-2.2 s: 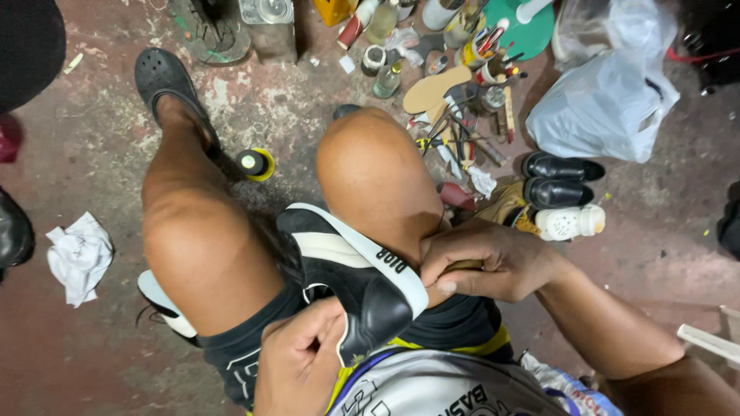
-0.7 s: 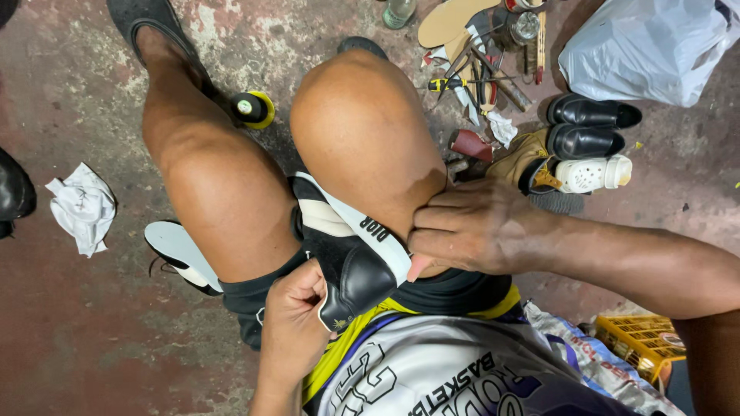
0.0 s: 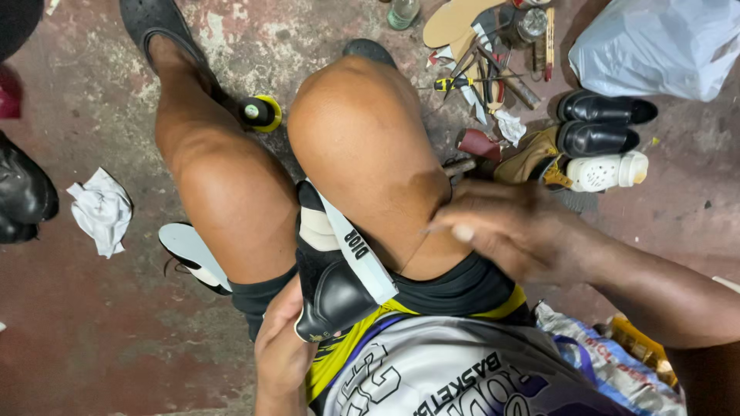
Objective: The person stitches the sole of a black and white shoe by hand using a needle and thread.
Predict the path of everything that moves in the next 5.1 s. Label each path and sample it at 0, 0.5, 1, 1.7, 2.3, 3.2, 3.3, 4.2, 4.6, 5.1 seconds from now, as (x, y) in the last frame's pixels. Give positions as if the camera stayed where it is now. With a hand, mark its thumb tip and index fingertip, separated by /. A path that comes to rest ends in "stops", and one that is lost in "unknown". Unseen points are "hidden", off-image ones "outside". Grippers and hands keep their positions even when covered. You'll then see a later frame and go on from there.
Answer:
black and white Dior sneaker: (335, 260) (299, 273) (292, 281) (296, 243) (301, 233) (325, 226) (317, 222) (316, 239) (315, 234) (319, 233)
wooden-handled stitching awl: (445, 228) (380, 299) (316, 348) hidden hidden (464, 211) (463, 205) hidden hidden hidden
black stitching thread: (416, 251) (345, 318) (459, 237) (413, 228) (429, 216) hidden hidden hidden hidden hidden
left hand: (321, 303)/(342, 263) (257, 342)/(272, 267) (246, 354)/(261, 269) (359, 314)/(324, 269) (364, 307)/(322, 256) (357, 280)/(360, 273) (341, 296)/(344, 290) (345, 280)/(349, 283) (351, 284)/(349, 293) (342, 280)/(321, 301)
right hand: (459, 231)/(439, 226) (414, 297)/(384, 289) (360, 332)/(320, 333) (406, 292)/(376, 279) (398, 282)/(398, 283) (452, 224)/(448, 218) (445, 227)/(443, 221) (407, 266)/(408, 257) (409, 262)/(410, 253) (409, 268)/(404, 243)

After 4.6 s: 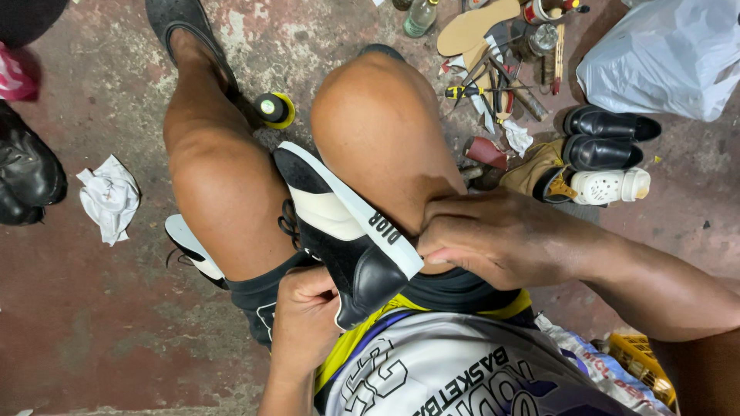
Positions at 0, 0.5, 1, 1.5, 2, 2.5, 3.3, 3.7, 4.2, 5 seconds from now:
wooden-handled stitching awl: hidden hidden hidden (462, 233) (425, 295) (418, 291) (498, 280) (452, 291) (656, 78) (511, 250)
black stitching thread: hidden hidden (415, 235) (416, 241) (408, 249) (473, 216) (428, 292) (416, 309) (441, 243) (429, 204)
left hand: (371, 284)/(368, 293) (362, 279)/(340, 299) (351, 284)/(354, 282) (243, 315)/(231, 303) (387, 304)/(375, 302) (283, 311)/(272, 274) (359, 320)/(336, 262) (439, 360)/(377, 250) (459, 367)/(370, 242) (266, 323)/(273, 313)
right hand: (434, 266)/(435, 257) (433, 272)/(429, 247) (417, 258)/(458, 219) (438, 269)/(493, 231) (432, 325)/(425, 274) (417, 300)/(416, 293) (470, 305)/(468, 302) (428, 336)/(419, 303) (548, 94)/(552, 70) (504, 259)/(464, 228)

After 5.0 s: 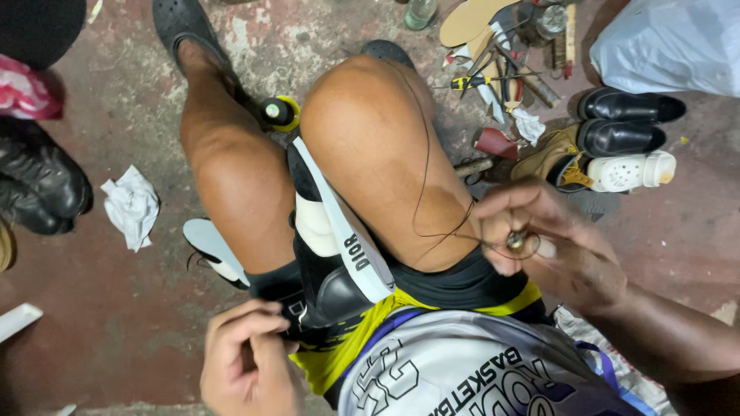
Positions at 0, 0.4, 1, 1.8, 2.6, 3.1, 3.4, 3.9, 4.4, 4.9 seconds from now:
black and white Dior sneaker: (332, 237) (340, 240) (346, 235) (344, 240) (333, 239) (330, 234) (334, 244) (338, 255) (333, 226) (304, 215)
wooden-handled stitching awl: (512, 242) (430, 253) (441, 250) (436, 269) (531, 185) (482, 230) (432, 215) (463, 208) (493, 205) (427, 344)
black stitching thread: (425, 196) (426, 190) (435, 185) (432, 194) (467, 236) (430, 255) (453, 183) (463, 179) (438, 238) (470, 207)
left hand: (270, 319)/(276, 308) (333, 292)/(352, 278) (334, 286)/(343, 295) (325, 294)/(324, 283) (315, 294)/(294, 319) (327, 294)/(341, 269) (344, 306)/(352, 291) (342, 310)/(342, 306) (330, 303)/(334, 255) (287, 328)/(300, 263)
right hand: (504, 252)/(463, 220) (399, 305)/(380, 237) (406, 301)/(386, 232) (413, 309)/(387, 219) (516, 212)/(508, 196) (445, 257)/(462, 255) (423, 232)/(436, 253) (442, 228)/(458, 249) (482, 213)/(462, 223) (392, 330)/(378, 316)

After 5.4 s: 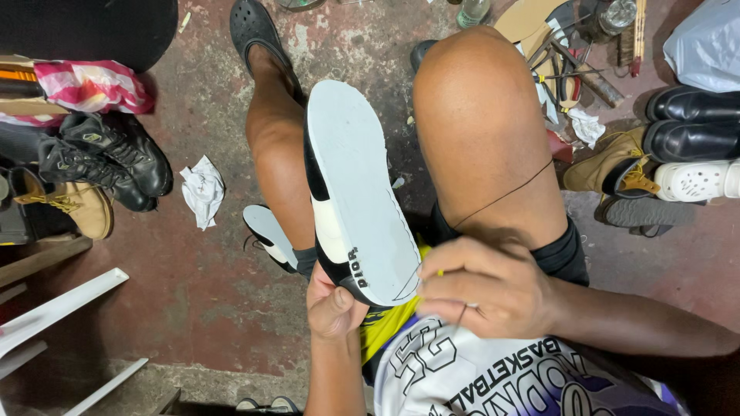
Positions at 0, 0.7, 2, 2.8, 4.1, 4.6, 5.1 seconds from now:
black and white Dior sneaker: (358, 194) (364, 193) (370, 191) (372, 189) (397, 191) (397, 191) (383, 202)
wooden-handled stitching awl: (461, 314) hidden hidden hidden (511, 237) (528, 224) (485, 240)
black stitching thread: (504, 195) (512, 194) (462, 194) (473, 193) stops
left hand: (343, 295)/(356, 237) (355, 299)/(363, 241) (423, 278)/(404, 247) (431, 283)/(410, 241) (290, 296)/(281, 295) (345, 301)/(352, 302) (394, 272)/(387, 285)
right hand: (438, 307)/(430, 281) (460, 297)/(422, 281) (472, 266)/(444, 257) (482, 266)/(455, 256) (499, 250)/(501, 251) (512, 245)/(513, 238) (476, 258)/(477, 251)

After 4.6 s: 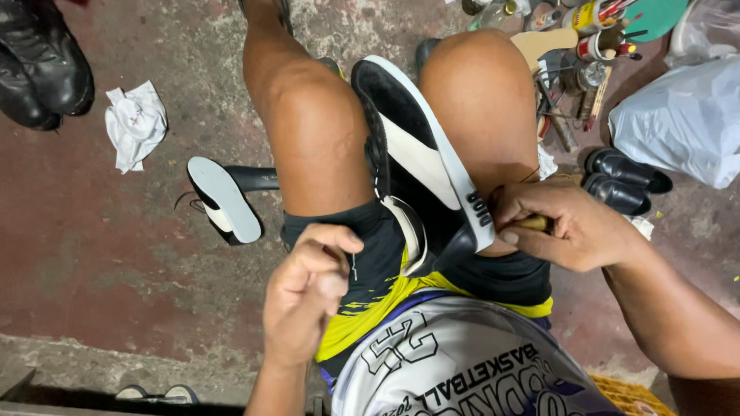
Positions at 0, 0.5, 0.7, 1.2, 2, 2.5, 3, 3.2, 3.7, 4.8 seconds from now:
black and white Dior sneaker: (420, 165) (399, 174) (393, 176) (395, 178) (382, 163) (368, 190) (395, 166) stops
wooden-handled stitching awl: (528, 223) (502, 230) (496, 232) hidden hidden (530, 212) (528, 241) (479, 279) (440, 272) hidden
black stitching thread: (530, 176) (530, 176) (530, 176) (520, 182) (503, 174) (474, 199) (511, 190) (527, 185) (504, 182) (530, 220)
left hand: (349, 273)/(351, 277) (390, 251)/(381, 264) (385, 257)/(388, 261) (379, 261)/(372, 270) (373, 247)/(367, 255) (345, 248)/(346, 245) (474, 272)/(471, 256) (452, 265)/(448, 262) (345, 255)/(338, 226) (489, 321)/(432, 207)
right hand: (510, 241)/(510, 234) (491, 246)/(491, 240) (488, 247)/(490, 240) (485, 258)/(481, 238) (454, 248)/(496, 221) (489, 229)/(542, 209) (487, 268)/(544, 243) (478, 297)/(494, 254) (439, 278)/(440, 266) (674, 128)/(690, 82)

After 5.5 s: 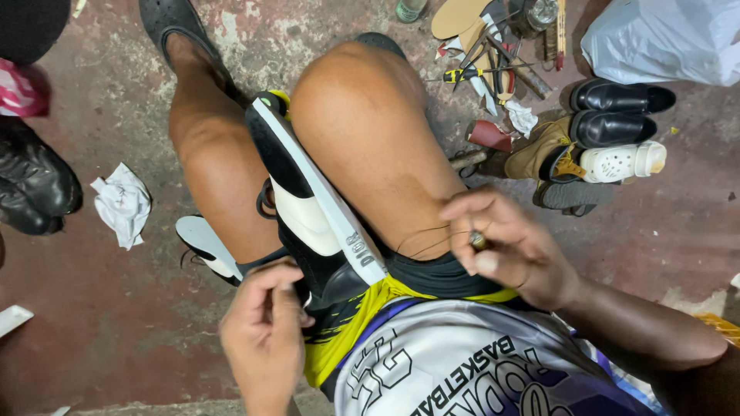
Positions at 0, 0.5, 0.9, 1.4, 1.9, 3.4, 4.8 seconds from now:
black and white Dior sneaker: (310, 206) (314, 196) (314, 195) (323, 207) (324, 214) (320, 204) (320, 201)
wooden-handled stitching awl: (475, 240) (426, 252) (426, 250) (451, 234) (482, 214) (429, 268) (438, 258)
black stitching thread: (425, 240) (447, 223) (429, 236) (421, 234) (439, 242) (438, 215) (433, 217)
left hand: (292, 280)/(299, 271) (293, 283)/(268, 318) (245, 288)/(242, 286) (327, 282)/(314, 286) (329, 287)/(332, 274) (366, 289)/(363, 277) (374, 288)/(367, 278)
right hand: (469, 265)/(442, 215) (384, 284)/(385, 228) (386, 281)/(383, 225) (456, 297)/(429, 201) (469, 228)/(478, 239) (405, 271)/(391, 256) (412, 274)/(399, 253)

